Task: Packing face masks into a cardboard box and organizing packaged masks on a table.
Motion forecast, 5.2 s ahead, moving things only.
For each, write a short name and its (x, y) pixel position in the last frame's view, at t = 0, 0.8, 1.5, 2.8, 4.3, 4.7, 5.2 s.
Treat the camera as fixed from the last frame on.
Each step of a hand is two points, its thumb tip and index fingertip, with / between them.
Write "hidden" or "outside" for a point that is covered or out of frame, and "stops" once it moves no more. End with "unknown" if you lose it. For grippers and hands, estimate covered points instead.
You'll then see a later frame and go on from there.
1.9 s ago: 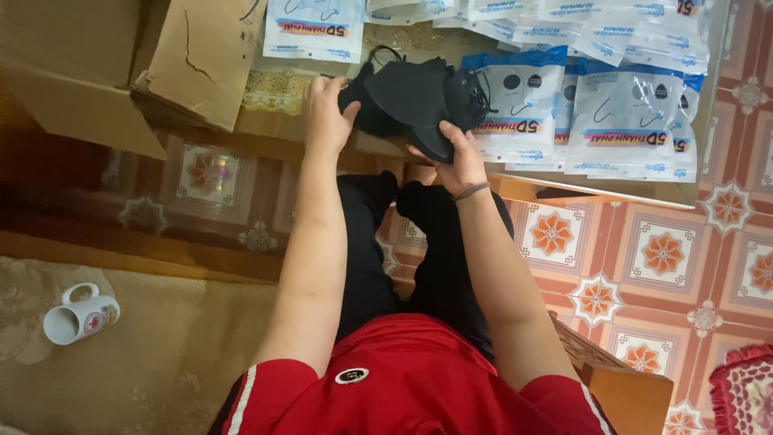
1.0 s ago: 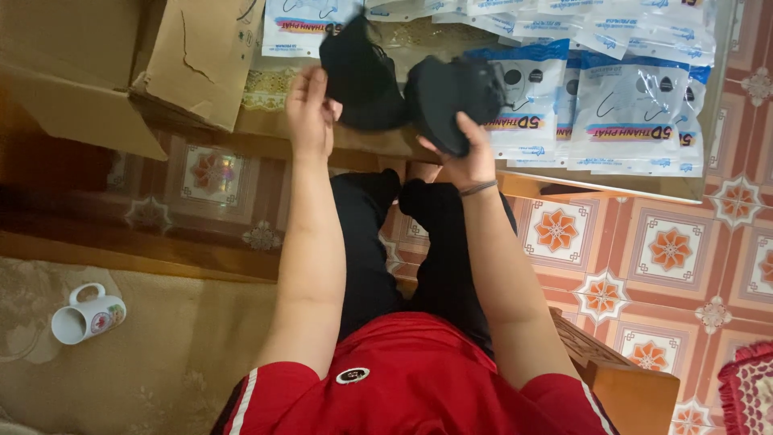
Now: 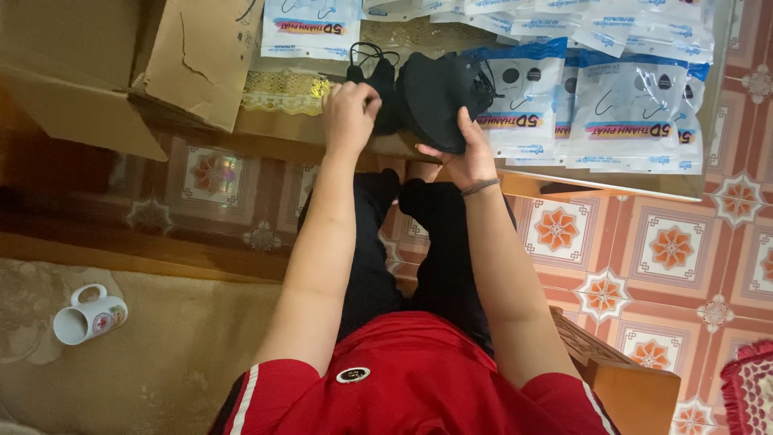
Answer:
stack of black face masks: (440, 99) (428, 111) (460, 90) (426, 112) (437, 97) (416, 117) (424, 122)
black face mask: hidden (414, 104) (375, 99) (372, 76) hidden hidden hidden
black face mask: hidden hidden hidden (415, 105) (371, 99) (371, 84) (371, 84)
left hand: (381, 101)/(375, 101) (395, 92)/(389, 86) (344, 103)/(339, 98) (387, 103)/(382, 95) (343, 113)/(337, 105) (371, 101)/(361, 85) (388, 115)/(379, 98)
right hand: (462, 111)/(451, 98) (440, 118)/(429, 112) (471, 107)/(471, 98) (436, 122)/(434, 112) (458, 118)/(455, 99) (431, 131)/(428, 116) (435, 136)/(434, 126)

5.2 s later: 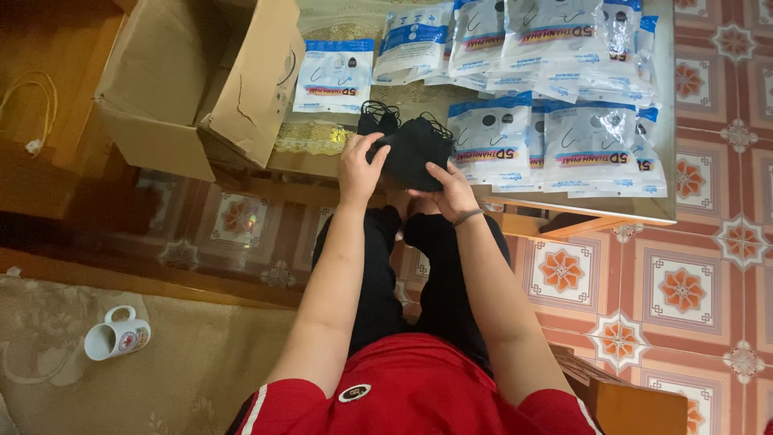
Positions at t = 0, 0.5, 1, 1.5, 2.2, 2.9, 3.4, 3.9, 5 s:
stack of black face masks: (418, 152) (421, 157) (436, 148) (451, 132) (419, 152) (437, 147) (435, 145) (427, 148) (443, 142)
black face mask: hidden (408, 148) (379, 133) (378, 140) (380, 135) hidden hidden hidden hidden
black face mask: hidden hidden hidden hidden hidden (374, 127) (377, 143) (378, 140) hidden
left hand: (389, 148)/(381, 134) (378, 143)/(377, 137) (348, 135)/(347, 134) (348, 145)/(346, 143) (368, 134)/(365, 129) (348, 131)/(347, 130) (352, 150)/(348, 145) (361, 135)/(357, 130) (355, 135)/(351, 134)
right hand: (427, 163)/(426, 156) (428, 165)/(430, 154) (438, 161)/(443, 152) (458, 151)/(466, 144) (425, 165)/(432, 155) (438, 158)/(446, 150) (447, 159)/(449, 145) (441, 162)/(441, 150) (446, 155)/(450, 147)

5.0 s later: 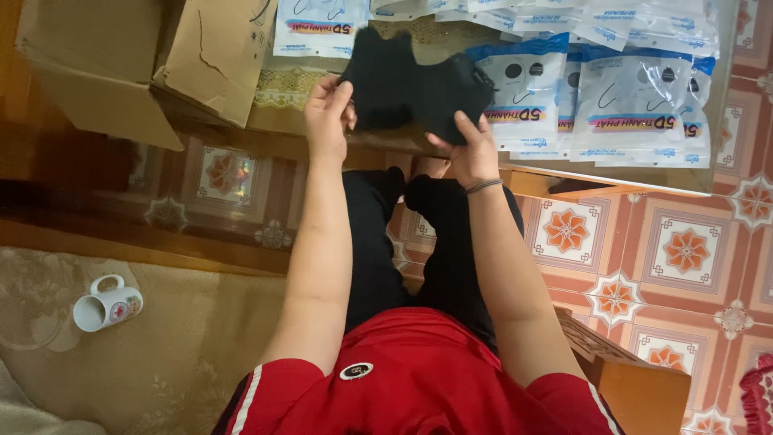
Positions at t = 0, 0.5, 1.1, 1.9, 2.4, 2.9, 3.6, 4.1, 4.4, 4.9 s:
stack of black face masks: (454, 97) (452, 95) (435, 101) (437, 107) (452, 94) (443, 99) (427, 107) (429, 103) (432, 103) (448, 100)
black face mask: (380, 75) (376, 93) (377, 76) hidden hidden hidden hidden hidden hidden hidden
black face mask: hidden hidden hidden (412, 99) (377, 93) (376, 94) (374, 75) (374, 75) hidden hidden
black face mask: hidden hidden hidden hidden hidden hidden hidden hidden (420, 98) (382, 77)
left hand: (348, 86)/(343, 84) (344, 102)/(339, 97) (383, 96)/(376, 75) (377, 101)/(375, 98) (348, 103)/(343, 94) (348, 103)/(334, 89) (388, 100)/(383, 84) (379, 96)/(375, 83) (389, 105)/(380, 95) (351, 86)/(343, 87)
right hand: (458, 113)/(463, 103) (465, 109)/(470, 101) (445, 119)/(447, 108) (445, 120)/(450, 108) (463, 110)/(468, 102) (456, 117)/(459, 103) (436, 124)/(436, 110) (441, 121)/(443, 107) (443, 122)/(446, 104) (450, 118)/(456, 103)

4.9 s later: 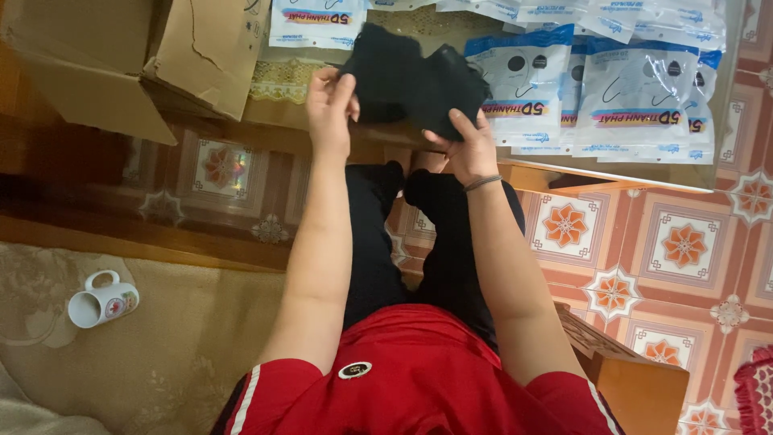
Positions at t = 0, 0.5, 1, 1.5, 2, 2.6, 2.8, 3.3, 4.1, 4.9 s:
stack of black face masks: (449, 93) (450, 86) (434, 93) (436, 98) (458, 85) (433, 100) (429, 101) (438, 102) (449, 92) (430, 104)
black face mask: (383, 69) (376, 88) (373, 67) hidden hidden hidden hidden hidden hidden hidden
black face mask: hidden hidden hidden (415, 91) (375, 80) (377, 66) (377, 66) hidden hidden hidden
black face mask: hidden hidden hidden hidden hidden hidden hidden (409, 91) (375, 86) (372, 71)
left hand: (351, 79)/(342, 79) (340, 97)/(337, 87) (385, 89)/(382, 76) (380, 92)/(378, 94) (342, 95)/(339, 79) (375, 87)/(369, 69) (387, 93)/(382, 73) (373, 90)/(369, 88) (340, 93)/(335, 83) (386, 97)/(384, 92)
right hand: (452, 112)/(458, 96) (464, 110)/(473, 93) (449, 113)/(452, 94) (448, 110)/(449, 97) (470, 103)/(476, 88) (454, 109)/(468, 112) (445, 114)/(441, 101) (450, 112)/(459, 102) (465, 108)/(466, 92) (443, 116)/(442, 103)

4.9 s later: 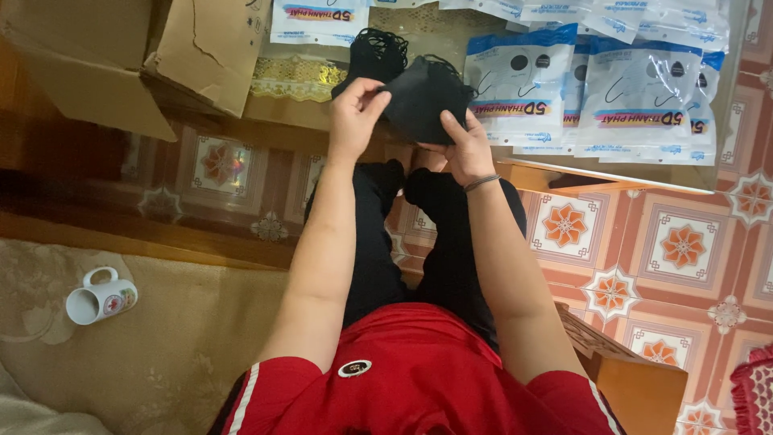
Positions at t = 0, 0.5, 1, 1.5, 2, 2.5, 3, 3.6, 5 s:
stack of black face masks: (431, 101) (456, 89) (440, 94) (437, 97) (450, 97) (456, 89) (439, 95) (433, 97) (461, 85)
black face mask: (420, 95) (375, 82) (375, 72) (375, 72) hidden hidden hidden hidden hidden
black face mask: hidden hidden hidden (426, 91) (399, 71) (376, 82) (375, 70) (375, 70) hidden
black face mask: hidden hidden hidden hidden hidden hidden hidden (424, 90) (376, 78)
left hand: (386, 94)/(385, 89) (341, 91)/(339, 77) (358, 81)/(352, 65) (401, 95)/(394, 77) (362, 82)/(356, 79) (340, 94)/(339, 81) (370, 79)/(361, 62) (397, 95)/(390, 77) (337, 89)/(339, 88)
right hand: (444, 114)/(443, 101) (474, 101)/(469, 89) (463, 103)/(456, 96) (453, 107)/(447, 97) (458, 106)/(458, 95) (474, 102)/(471, 87) (461, 105)/(454, 96) (452, 108)/(450, 103) (477, 102)/(483, 87)

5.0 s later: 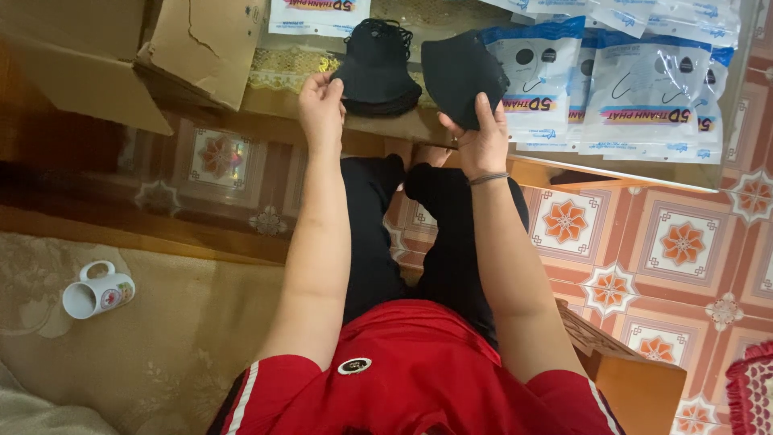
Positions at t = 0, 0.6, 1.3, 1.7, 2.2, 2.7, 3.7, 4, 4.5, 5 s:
stack of black face masks: (463, 79) (434, 89) (457, 89) (454, 85) (440, 89) (450, 90) (454, 85) (450, 88) (439, 90) (458, 85)
black face mask: hidden hidden (392, 59) (377, 76) (371, 56) hidden hidden hidden hidden hidden
black face mask: hidden hidden hidden hidden hidden (406, 75) (372, 76) (370, 67) (370, 67) hidden
black face mask: hidden hidden hidden hidden hidden hidden hidden hidden (428, 83) (378, 61)
left hand: (337, 82)/(338, 81) (380, 76)/(374, 58) (357, 71)/(353, 69) (342, 84)/(335, 69) (404, 84)/(395, 63) (372, 77)/(367, 70) (357, 85)/(341, 70) (365, 72)/(357, 61) (402, 87)/(396, 81) (343, 74)/(342, 66)
right hand: (480, 96)/(486, 81) (453, 106)/(457, 88) (468, 97)/(464, 84) (488, 94)/(472, 80) (464, 98)/(461, 86) (474, 98)/(468, 89) (482, 94)/(479, 83) (475, 99)/(472, 82) (460, 101)/(454, 90) (477, 99)/(479, 81)

